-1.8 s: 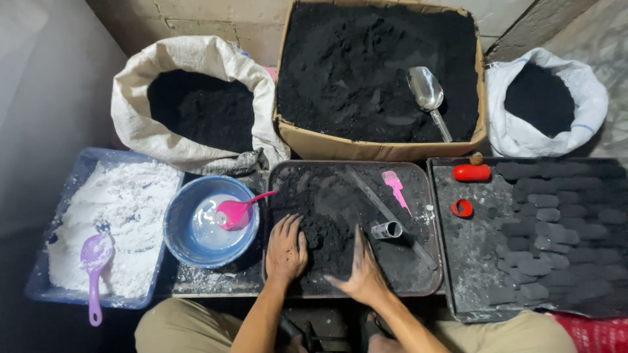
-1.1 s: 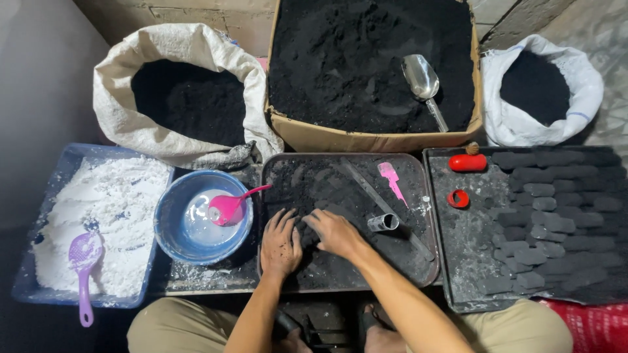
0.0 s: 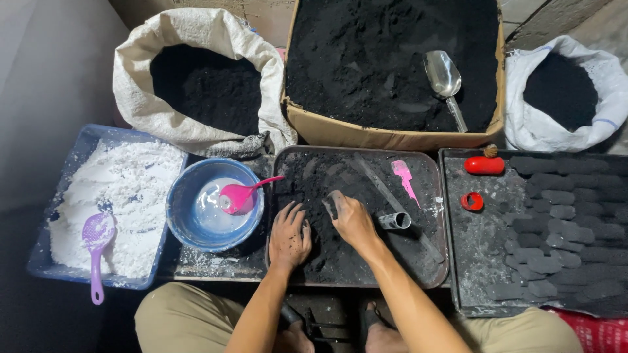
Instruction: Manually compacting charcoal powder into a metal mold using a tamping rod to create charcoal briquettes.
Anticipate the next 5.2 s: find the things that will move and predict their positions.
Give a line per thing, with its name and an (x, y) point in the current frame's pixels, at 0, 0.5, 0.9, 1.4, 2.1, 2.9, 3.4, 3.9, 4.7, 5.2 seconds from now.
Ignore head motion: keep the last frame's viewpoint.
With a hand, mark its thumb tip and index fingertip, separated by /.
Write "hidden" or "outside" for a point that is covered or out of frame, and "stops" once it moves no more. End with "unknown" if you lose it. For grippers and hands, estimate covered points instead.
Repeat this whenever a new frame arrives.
left hand: (305, 224)/(305, 215) (305, 223)/(306, 215) (305, 221)/(304, 213) (316, 227)/(312, 200) (322, 235)/(296, 207) (333, 214)/(331, 204) (335, 238)/(317, 208) (321, 212)/(313, 208) (343, 211)/(338, 198) (361, 222)/(354, 203)
right hand: (329, 208)/(330, 198) (327, 205)/(324, 200) (318, 264)/(342, 210) (321, 232)/(308, 215) (333, 271)/(376, 225) (322, 256)/(337, 202) (331, 242)/(328, 211) (338, 232)/(331, 209) (339, 254)/(347, 213) (344, 253)/(352, 221)

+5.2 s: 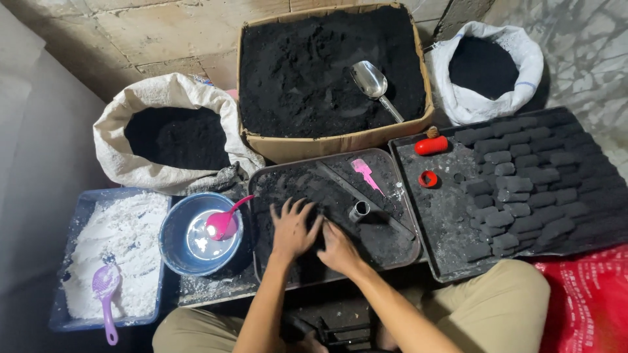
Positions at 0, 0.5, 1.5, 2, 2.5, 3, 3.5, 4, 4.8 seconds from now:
metal tube mold: (359, 211) (358, 213) (356, 212) (336, 221) stops
left hand: (321, 218)/(315, 204) (319, 237)/(311, 214) (307, 237)/(299, 222) (304, 242)/(282, 222) (308, 238)/(302, 217) (314, 233)/(310, 216) (338, 230)/(331, 206) (349, 224)/(336, 208) (315, 228)/(314, 214)
right hand: (319, 250)/(320, 220) (346, 218)/(363, 217) (346, 221)/(357, 214) (330, 230)/(337, 219) (337, 226)/(346, 216) (339, 229)/(343, 216) stops

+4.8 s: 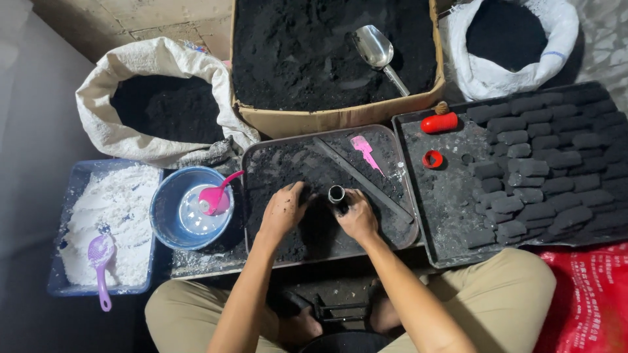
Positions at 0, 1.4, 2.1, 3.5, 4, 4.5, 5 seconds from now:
left hand: (306, 206)/(306, 191) (339, 203)/(338, 179) (324, 218)/(307, 179) (345, 174)/(345, 177) (309, 199)/(301, 183) (317, 216)/(315, 193) (338, 195)/(334, 177)

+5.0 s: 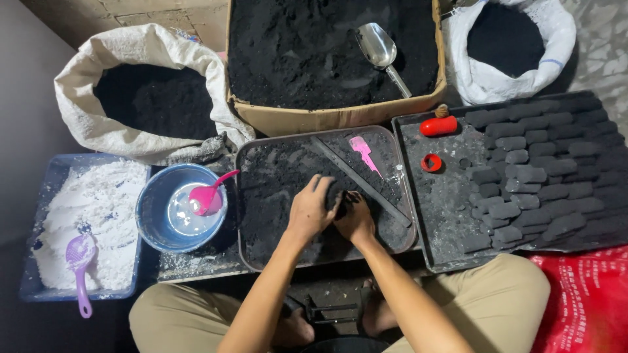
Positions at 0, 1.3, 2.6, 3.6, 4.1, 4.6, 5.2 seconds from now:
metal tube mold: (336, 200) (339, 198) (324, 206) stops
left hand: (338, 200)/(335, 181) (330, 213)/(329, 194) (301, 220)/(298, 202) (307, 205)/(305, 193) (331, 217)/(326, 203) (329, 212)/(324, 202) (327, 214)/(322, 192)
right hand: (326, 207)/(332, 200) (332, 207)/(342, 197) (324, 214)/(327, 208) (330, 220)/(335, 200) (324, 216)/(328, 195) stops

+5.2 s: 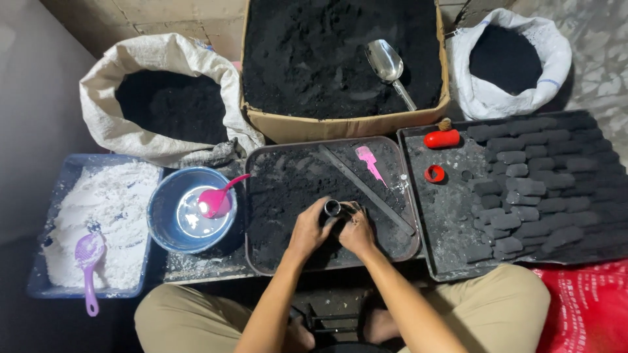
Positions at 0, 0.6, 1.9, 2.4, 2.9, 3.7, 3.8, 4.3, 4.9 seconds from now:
long gray tamping rod: (367, 190) (365, 186) (372, 146) (371, 167) (361, 188) (353, 182) (352, 183) (352, 189) (356, 188)
right hand: (334, 220)/(335, 207) (371, 201)/(372, 184) (354, 143)/(355, 156) (353, 156)/(354, 181) (336, 178)/(340, 201) (325, 172)/(338, 199) (324, 174)/(333, 200) (326, 181)/(333, 206) (326, 179)/(336, 205)

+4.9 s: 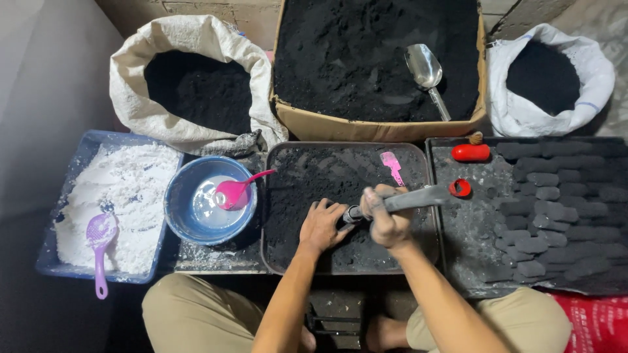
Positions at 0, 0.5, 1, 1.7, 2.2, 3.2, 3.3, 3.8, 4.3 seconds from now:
long gray tamping rod: (401, 202) (398, 195) (398, 199) (393, 189) (377, 207) (403, 187) (404, 188) (401, 196) (400, 197)
left hand: (349, 231)/(347, 211) (351, 233)/(346, 216) (366, 218)/(362, 219) stops
right hand: (366, 189)/(373, 216) (373, 182)/(376, 207) (376, 184)/(379, 211) (366, 180)/(371, 207) (353, 202)/(364, 223) (374, 174)/(383, 204) (373, 176)/(385, 206) (383, 179)/(373, 208) (385, 179)/(375, 207)

